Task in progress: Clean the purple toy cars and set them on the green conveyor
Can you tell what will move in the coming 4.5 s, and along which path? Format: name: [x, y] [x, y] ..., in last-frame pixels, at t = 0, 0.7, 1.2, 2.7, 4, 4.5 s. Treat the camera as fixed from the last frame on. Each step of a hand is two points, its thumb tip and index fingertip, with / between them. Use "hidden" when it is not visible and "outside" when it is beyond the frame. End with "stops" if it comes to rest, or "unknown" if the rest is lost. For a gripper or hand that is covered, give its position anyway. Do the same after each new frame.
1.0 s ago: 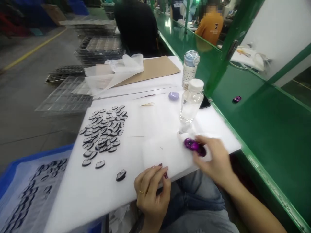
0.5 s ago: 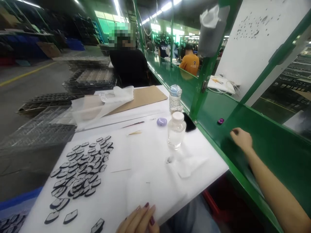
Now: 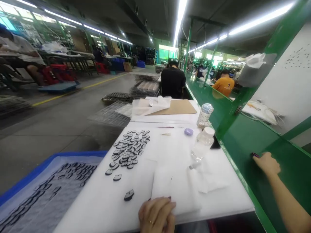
purple toy car: [254, 156] [174, 201] [178, 200] [177, 200] [179, 198] [177, 207]
clear plastic syringe: [195, 164] [195, 164] [198, 166] [207, 186] hidden [194, 160]
right hand: [253, 145]/[261, 150] [185, 194]/[184, 190] [190, 171]/[186, 175] [219, 182]/[201, 200] unknown

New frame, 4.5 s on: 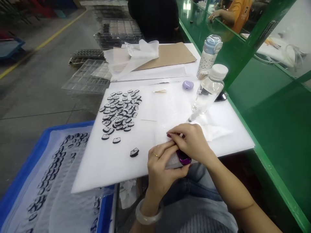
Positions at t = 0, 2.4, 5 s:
purple toy car: [183, 155] [181, 150] [181, 150]
white wiping cloth: [215, 132] [249, 100] [264, 79]
clear bottle with white cap: [210, 89] [210, 89] [227, 93]
small black and white plastic part: [134, 151] [127, 149] hidden
left hand: [184, 157]/[181, 145] [127, 150]/[126, 148] unknown
right hand: [172, 133]/[168, 136] [303, 56]/[277, 86] [248, 76]/[248, 79]

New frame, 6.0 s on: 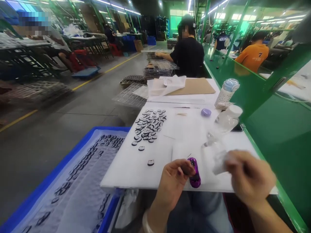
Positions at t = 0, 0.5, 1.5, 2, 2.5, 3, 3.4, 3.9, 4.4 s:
white wiping cloth: [221, 162] [199, 167] [210, 169] [210, 176] [209, 175] [207, 171] [198, 176] [197, 177] [231, 155]
small black and white plastic part: [190, 170] [192, 171] [191, 172] [195, 175] [193, 171] hidden hidden hidden hidden
left hand: [183, 167]/[189, 164] [186, 170]/[189, 167] [189, 174]/[191, 168] [194, 178]/[196, 170] [189, 173]/[194, 167] [194, 182]/[195, 165] [191, 180]/[195, 165] [190, 179]/[196, 165] [197, 183]/[194, 173]
right hand: [234, 150]/[231, 153] [202, 173]/[195, 170] [208, 178]/[208, 173] [202, 182]/[204, 175] [201, 171]/[204, 175] [207, 174]/[205, 173] [197, 181]/[195, 177] [196, 182]/[193, 178] [232, 156]/[230, 149]

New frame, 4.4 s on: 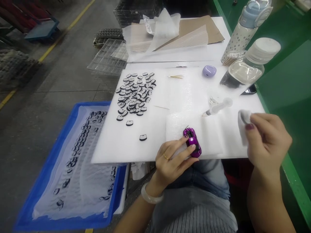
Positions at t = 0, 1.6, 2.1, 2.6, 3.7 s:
clear bottle with white cap: [245, 71] [245, 71] [245, 71] [245, 71] [215, 66]
left hand: [197, 156]/[194, 147] [181, 157]/[187, 152] stops

